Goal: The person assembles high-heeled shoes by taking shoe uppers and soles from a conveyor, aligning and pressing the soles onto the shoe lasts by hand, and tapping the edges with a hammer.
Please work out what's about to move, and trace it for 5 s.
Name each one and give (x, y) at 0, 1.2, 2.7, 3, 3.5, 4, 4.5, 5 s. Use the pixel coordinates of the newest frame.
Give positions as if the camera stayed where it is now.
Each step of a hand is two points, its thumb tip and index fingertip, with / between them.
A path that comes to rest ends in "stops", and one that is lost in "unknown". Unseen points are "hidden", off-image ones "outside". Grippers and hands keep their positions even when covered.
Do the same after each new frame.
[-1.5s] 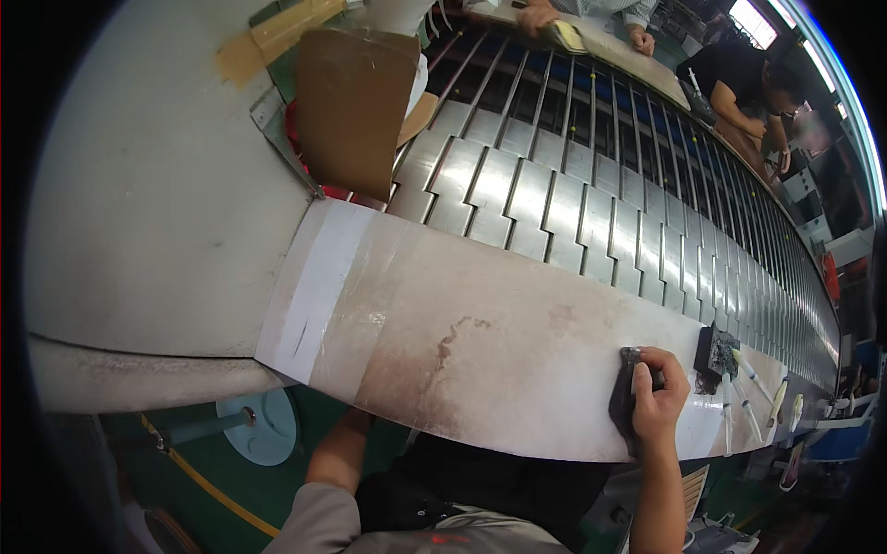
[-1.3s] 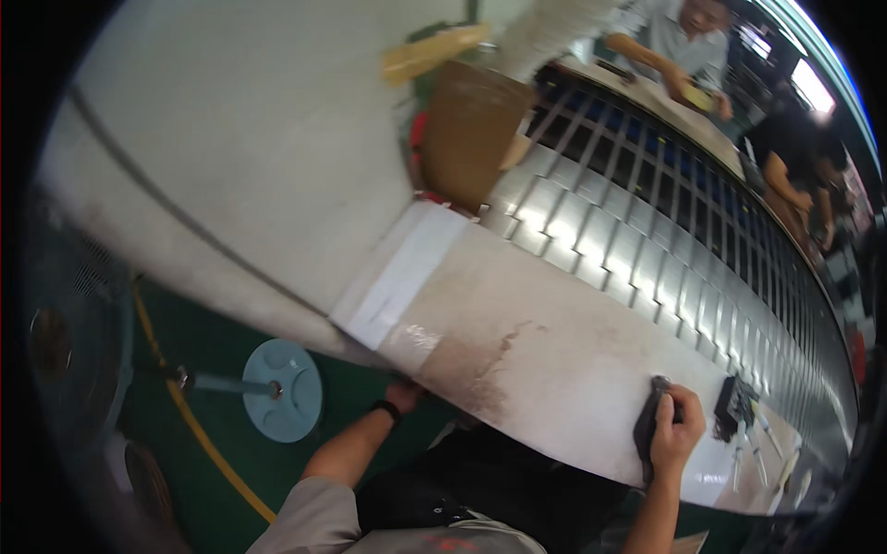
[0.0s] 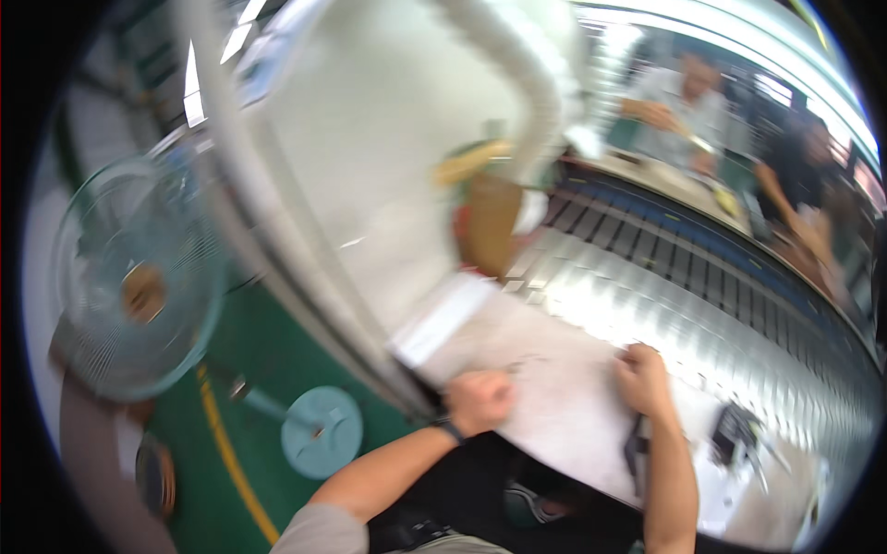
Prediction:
left hand: (516, 381)/(505, 388) (497, 378)/(484, 386) (496, 373)/(481, 382) (493, 372)/(480, 379) (493, 367)/(479, 375) (489, 365)/(477, 373) (485, 360)/(470, 368) (486, 356)/(470, 365)
right hand: (627, 350)/(630, 350) (616, 359)/(624, 360) (614, 357)/(624, 357) (612, 356)/(623, 356) (609, 354)/(621, 354) (607, 352)/(618, 352) stops

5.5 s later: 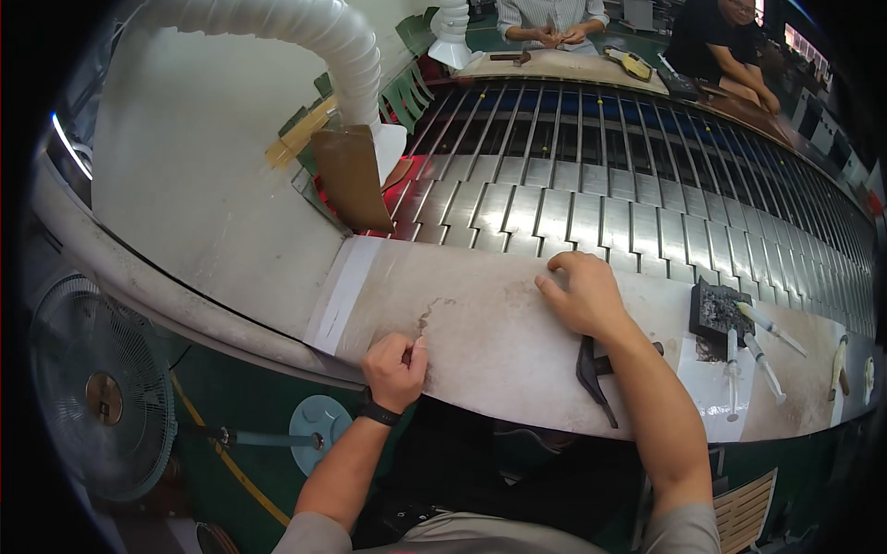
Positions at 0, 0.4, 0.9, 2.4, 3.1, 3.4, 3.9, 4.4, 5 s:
tan sole with metallic high heel: hidden (396, 172) (396, 172) (396, 172) (396, 172) (396, 172) (387, 178) (603, 192) (597, 198)
left hand: (423, 336)/(411, 351) (417, 337)/(407, 350) (404, 337)/(394, 353) (400, 343)/(390, 351) (437, 306)/(430, 294) (441, 199)/(438, 186) (381, 194)/(378, 198) (550, 213)/(558, 206) (436, 144)/(412, 139)
right hand: (543, 277)/(556, 268) (539, 277)/(552, 264) (526, 278)/(542, 268) (520, 281)/(533, 269) (538, 288)/(547, 266) (535, 295)/(544, 270) (513, 295)/(526, 272) (553, 231)/(546, 229) (571, 258)/(560, 267)

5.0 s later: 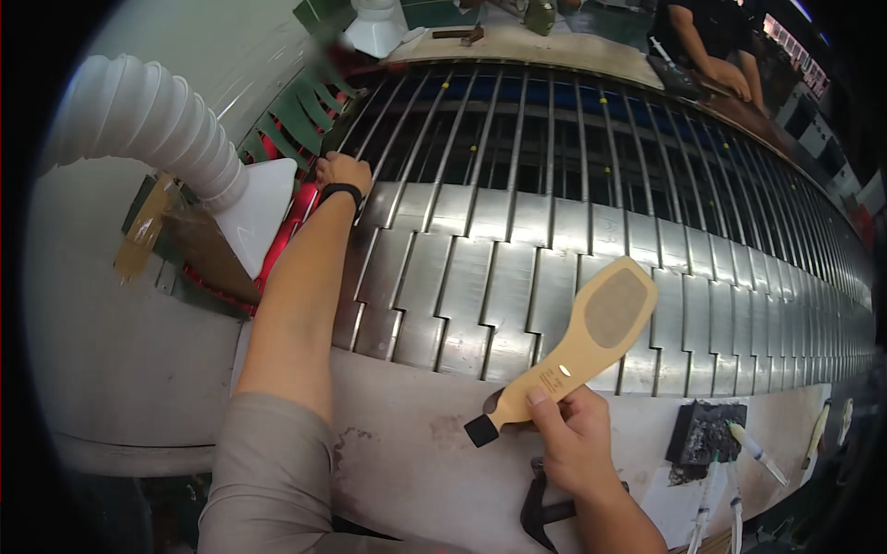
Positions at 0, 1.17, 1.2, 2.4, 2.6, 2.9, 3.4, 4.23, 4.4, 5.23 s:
tan sole with metallic high heel: (575, 353) (517, 423) (505, 436) (368, 504) (401, 529) outside outside outside outside hidden
shoe upper on green last: hidden (339, 319) (328, 348) (323, 441) (334, 434) (301, 485) (342, 513) (343, 510) (350, 543) outside
left hand: (359, 163)/(330, 158) (301, 344)/(266, 301) (288, 379)/(255, 344) (324, 454)/(301, 385) (369, 449)/(346, 380) (293, 505)/(293, 422) (320, 526)/(344, 455) (265, 458)/(313, 432) (290, 488)/(332, 461) outside
right hand: (526, 388)/(513, 389) (506, 365)/(492, 364) (498, 373)/(485, 369) (444, 472)/(459, 456) (482, 493)/(497, 482) outside/(558, 545) (463, 536)/(448, 518) (377, 490)/(398, 465) outside/(448, 525) outside

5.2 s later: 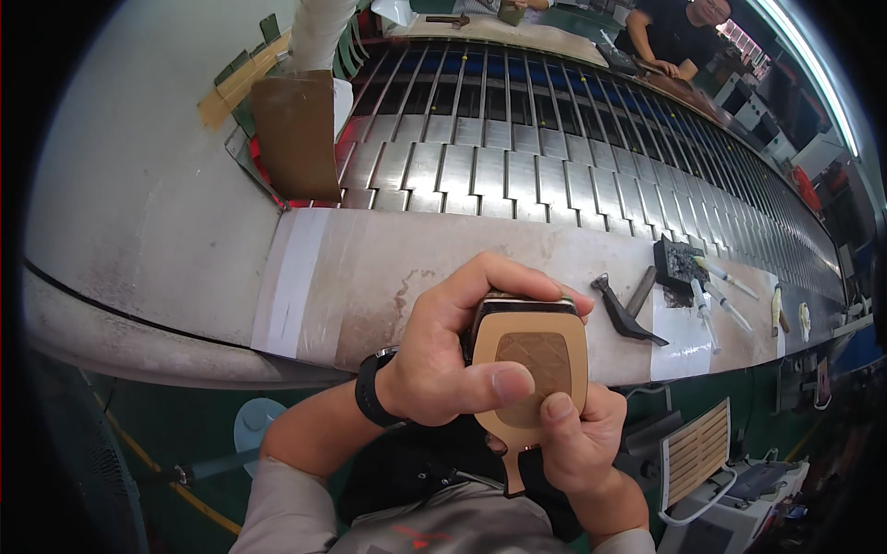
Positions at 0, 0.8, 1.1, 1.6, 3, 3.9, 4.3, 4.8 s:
tan sole with metallic high heel: (527, 388) (532, 382) (528, 385) (506, 403) (551, 337) (412, 381) (390, 345) (395, 327)
shoe upper on green last: (506, 310) (505, 310) (517, 310) (481, 331) (497, 317) (466, 335) (442, 319) (447, 310)
left hand: (519, 376)/(547, 282) (538, 402)/(559, 294) (491, 301)/(557, 294) (531, 332)/(528, 322) (535, 248)/(562, 217) (440, 318)/(429, 296) (384, 243)/(381, 239) (378, 226)/(377, 226)
right hand: (550, 390)/(506, 394) (559, 389)/(511, 392) (551, 388)/(509, 393) (508, 414)/(486, 420) (583, 331)/(531, 341) (424, 408)/(448, 419) (417, 391)/(441, 399) (428, 362)/(453, 376)

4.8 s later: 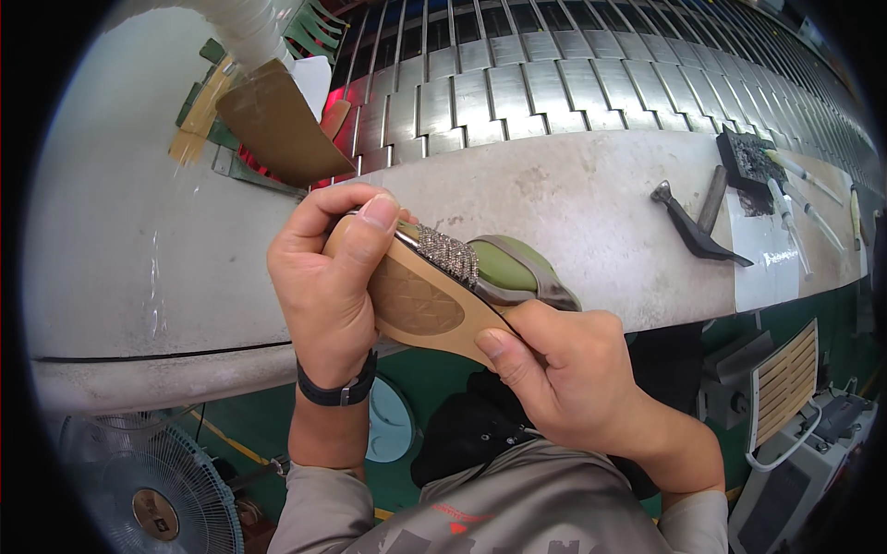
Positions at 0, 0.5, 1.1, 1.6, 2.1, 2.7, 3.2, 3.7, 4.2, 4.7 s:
tan sole with metallic high heel: (432, 305) (542, 196) (556, 194) (611, 258) (556, 294) (518, 314) (507, 311) (534, 273) (552, 271) (561, 270)
shoe upper on green last: (492, 270) (509, 243) (520, 238) (555, 268) (526, 302) (498, 267) (490, 258) (502, 277) (520, 284) (528, 284)
left hand: (382, 196)/(387, 193) (461, 52)/(507, 50) (495, 49)/(535, 45) (603, 47)/(656, 93) (438, 157)/(528, 197) (420, 209)/(549, 226) (407, 214)/(541, 226) (492, 122)/(550, 166) (504, 130)/(562, 165) (521, 127)/(564, 167)
right hand: (480, 335)/(514, 345) (583, 202)/(551, 231) (589, 205)/(562, 230) (619, 138)/(628, 88) (626, 364)/(641, 326) (533, 319)/(539, 287) (529, 314)/(527, 285) (530, 215)/(531, 183) (539, 245)/(596, 255) (538, 235)/(579, 247)

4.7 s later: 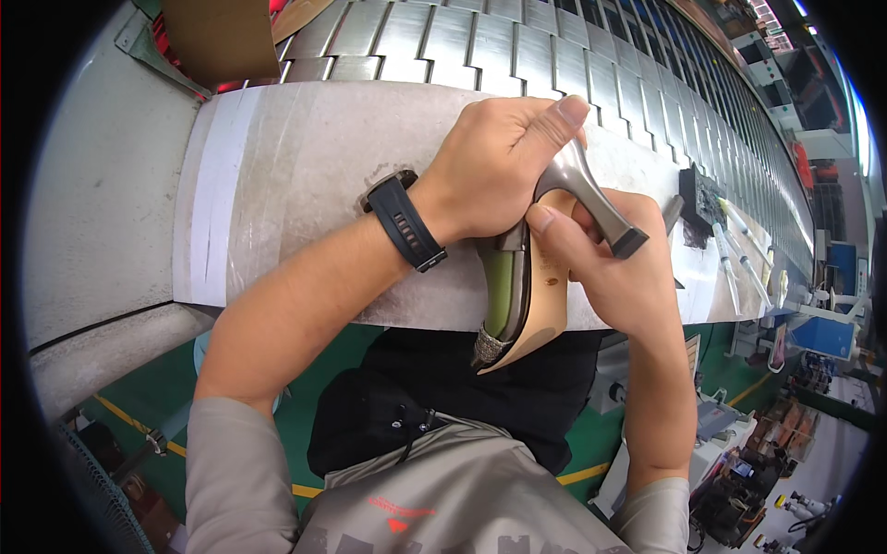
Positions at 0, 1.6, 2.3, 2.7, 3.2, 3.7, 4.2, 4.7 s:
tan sole with metallic high heel: (549, 263) (488, 314) (487, 313) (485, 313) (495, 307) (497, 311) (501, 325) (545, 284)
shoe upper on green last: (504, 270) (510, 246) (511, 241) (506, 237) (528, 237) (524, 238) (520, 244) (550, 231)
left hand: (578, 99)/(573, 152) (459, 321)/(490, 245) (478, 314)/(501, 256) (477, 310)/(501, 254) (474, 313)/(517, 231) (476, 314)/(518, 239) (475, 316)/(519, 244) (504, 321)/(538, 205)
right hand: (533, 218)/(561, 240) (531, 292)/(555, 208) (505, 299)/(536, 206) (505, 287)/(532, 198) (519, 295)/(540, 199) (523, 294)/(540, 207) (526, 290)/(541, 212) (654, 231)/(664, 196)

